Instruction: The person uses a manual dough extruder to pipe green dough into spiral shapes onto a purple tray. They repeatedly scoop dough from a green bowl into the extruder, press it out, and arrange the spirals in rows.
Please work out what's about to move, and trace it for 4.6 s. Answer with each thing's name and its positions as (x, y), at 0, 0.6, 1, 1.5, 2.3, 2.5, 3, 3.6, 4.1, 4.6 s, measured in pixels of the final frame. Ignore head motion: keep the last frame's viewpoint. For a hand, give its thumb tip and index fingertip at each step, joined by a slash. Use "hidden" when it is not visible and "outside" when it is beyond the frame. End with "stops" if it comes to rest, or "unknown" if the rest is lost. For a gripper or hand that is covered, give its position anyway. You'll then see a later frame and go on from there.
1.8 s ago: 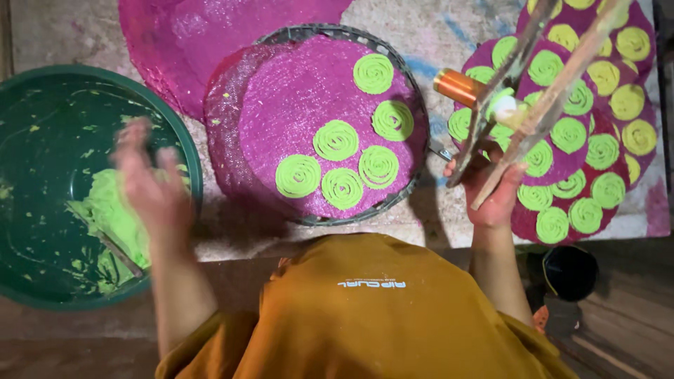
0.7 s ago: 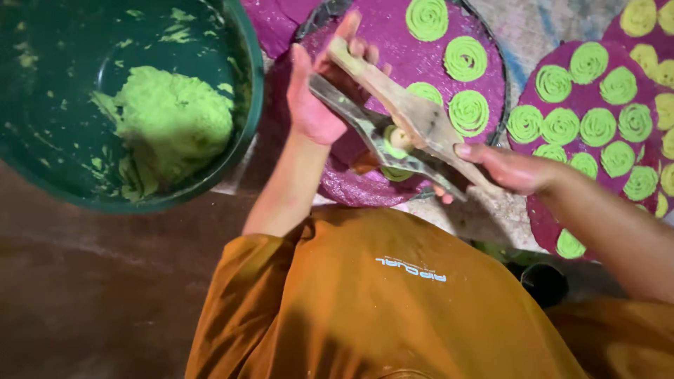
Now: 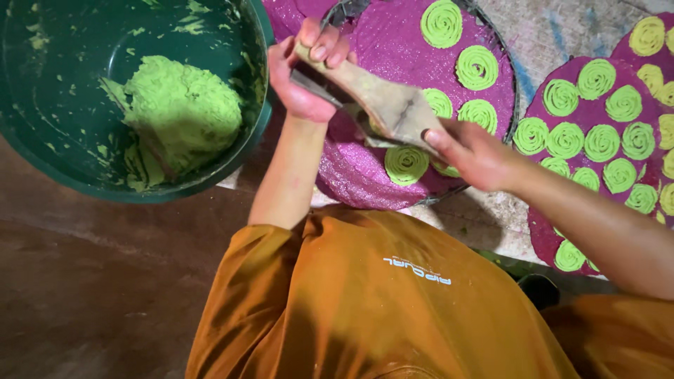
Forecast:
wooden dough extruder with copper nozzle: (388, 114) (392, 120) (403, 104) (425, 104) (438, 98) (442, 90) (445, 74) (474, 103) (479, 102) (427, 73)
left hand: (283, 42)/(306, 48) (278, 34)/(306, 42) (288, 20)/(319, 27) (317, 20)/(348, 26) outside/(367, 13) outside/(386, 1) (376, 96)/(380, 63) (343, 133)/(347, 120) (337, 133)/(356, 111) outside
right hand: (431, 134)/(425, 137) (442, 140)/(436, 155) (451, 127)/(446, 140) (470, 127)/(464, 144) (483, 122)/(477, 144) (484, 121)/(472, 133) (480, 108)/(464, 117) (507, 153)/(464, 142) (515, 143)/(471, 144) (461, 84)/(452, 113)

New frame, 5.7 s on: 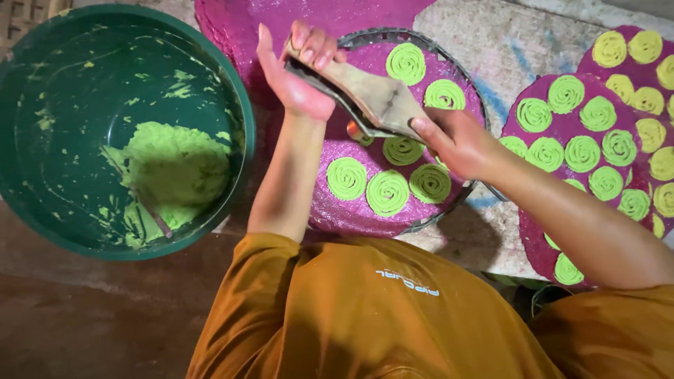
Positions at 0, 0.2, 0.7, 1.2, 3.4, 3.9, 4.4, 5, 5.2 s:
wooden dough extruder with copper nozzle: (381, 105) (400, 107) (394, 116) (368, 92) (428, 62) (502, 72) (554, 131) (546, 130) (543, 130)
left hand: (262, 28)/(299, 49) (289, 37)/(319, 53) (289, 43)/(317, 62) (263, 11)/(294, 30) unknown
right hand: (419, 120)/(424, 135) (440, 118)/(451, 137) (432, 128)/(441, 147) (397, 104)/(402, 115) (457, 75)/(465, 99) (536, 103)/(501, 109) (579, 166)/(530, 163) (570, 168)/(524, 162) (566, 168)/(522, 164)

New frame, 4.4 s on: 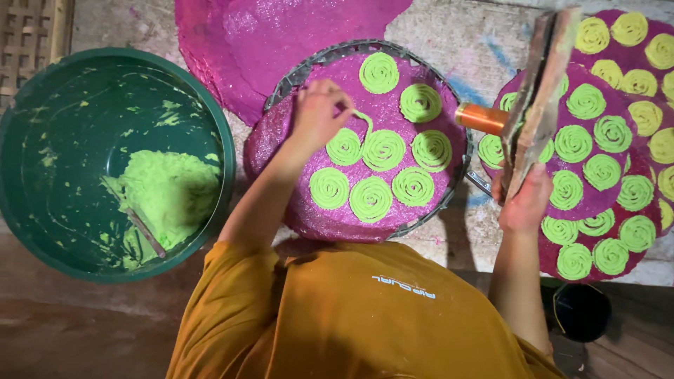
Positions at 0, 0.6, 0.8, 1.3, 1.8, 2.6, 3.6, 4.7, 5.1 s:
wooden dough extruder with copper nozzle: (524, 124) (517, 124) (514, 125) (516, 133) (510, 136) (201, 274) (27, 290) (43, 230) (29, 226)
wooden spatula stick: (137, 221) (137, 221) (137, 221) (137, 221) (137, 221) hidden hidden (136, 204) (177, 235)
left hand: (356, 110)/(353, 107) (318, 130)/(319, 125) (319, 133)/(320, 122) (319, 143)/(321, 137) (313, 157)/(319, 123) (228, 235)/(252, 209) (79, 264)/(98, 243) (73, 210)/(1, 209) (61, 210)/outside
right hand: (551, 157)/(507, 158) (542, 160)/(501, 158) (539, 160)/(499, 159) (539, 170)/(502, 165) (531, 171)/(495, 167) (284, 271)/(272, 230) (16, 166)/outside (163, 206)/(156, 199) (209, 221)/(189, 222)

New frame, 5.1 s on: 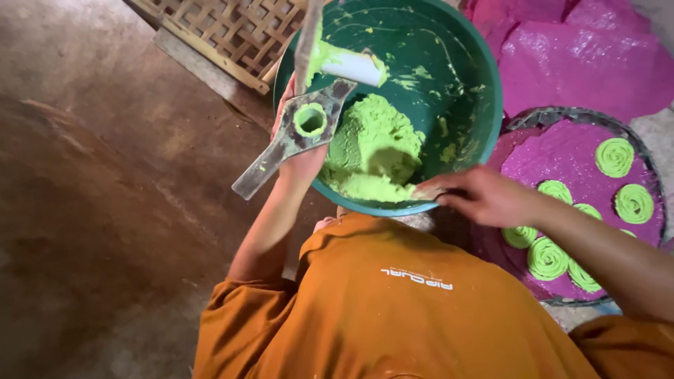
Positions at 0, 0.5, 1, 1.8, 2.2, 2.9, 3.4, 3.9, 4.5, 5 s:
wooden dough extruder with copper nozzle: (310, 112) (364, 136) (366, 130) (318, 113) (349, 119) (331, 72) (379, 92) (553, 259) (641, 284) outside
wooden spatula stick: (405, 193) (417, 152) (411, 146) (444, 127) (407, 146) (374, 87) (387, 162) stops
round tray with purple liner: (577, 200) (577, 200) (577, 200) (577, 200) (577, 200) (577, 200) (577, 200) (577, 200) (577, 200) (551, 212)
left hand: (339, 115)/(303, 75) (387, 160)/(388, 114) (374, 148)/(385, 102) (342, 125)/(342, 82) (354, 126)/(357, 85) (347, 81)/(315, 33) (374, 133)/(380, 118) (519, 265)/(525, 245) (594, 249)/(612, 218) (514, 143)/(527, 119)
right hand: (443, 199)/(419, 188) (424, 164)/(421, 153) (420, 166)/(418, 154) (487, 152)/(482, 136) (442, 157)/(434, 140) (394, 119)/(386, 91) (448, 131)/(451, 68) (644, 328)/(672, 301) (660, 367)/(599, 301) outside/(658, 296)

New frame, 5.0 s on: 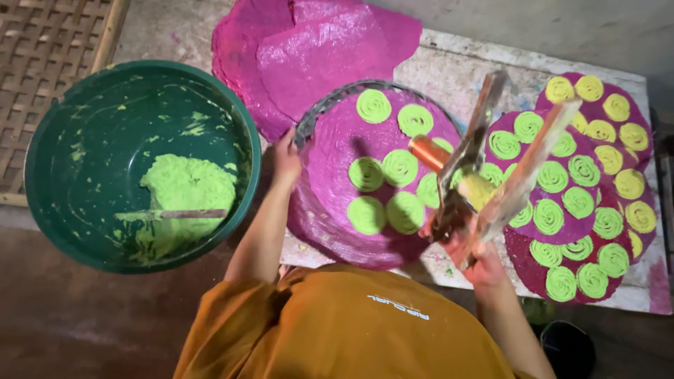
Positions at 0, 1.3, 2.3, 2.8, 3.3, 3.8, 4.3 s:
wooden dough extruder with copper nozzle: (476, 187) (366, 149) (364, 152) (359, 139) (388, 138) (353, 155) (412, 175)
left hand: (298, 136)/(296, 112) (298, 94)/(316, 87) (281, 82)/(303, 82) (277, 67)/(300, 68) (308, 65)/(330, 67) (276, 79)/(299, 82) (334, 87)/(359, 92)
right hand: (477, 244)/(440, 201) (402, 164)/(395, 194) (407, 167)/(401, 197) (393, 157)/(393, 187) (425, 152)/(425, 184) (393, 168)/(393, 207) (467, 192)/(451, 228)

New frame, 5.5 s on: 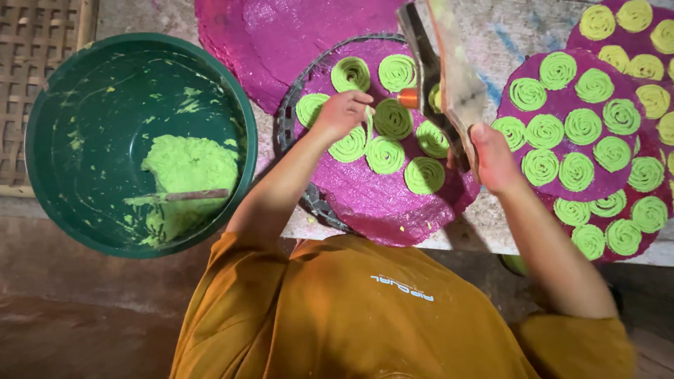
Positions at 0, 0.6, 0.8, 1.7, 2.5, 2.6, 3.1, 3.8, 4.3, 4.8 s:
wooden dough extruder with copper nozzle: (447, 97) (471, 132) (476, 137) (395, 170) (365, 166) (371, 171) (374, 174) (389, 176) (355, 164) (410, 176)
left hand: (378, 106)/(384, 91) (370, 112)/(368, 97) (363, 109)/(364, 94) (278, 129)/(324, 96) (253, 135)/(283, 140) (258, 139)/(287, 143) (261, 140)/(291, 145) (279, 138)/(304, 144) (250, 124)/(276, 130) (311, 125)/(334, 135)
right hand: (471, 108)/(440, 132) (498, 163)/(449, 150) (503, 170)/(453, 156) (438, 163)/(427, 192) (405, 169)/(417, 180) (409, 171)/(421, 182) (413, 174)/(429, 190) (428, 173)/(440, 194) (395, 168)/(407, 183) (453, 182)/(463, 204)

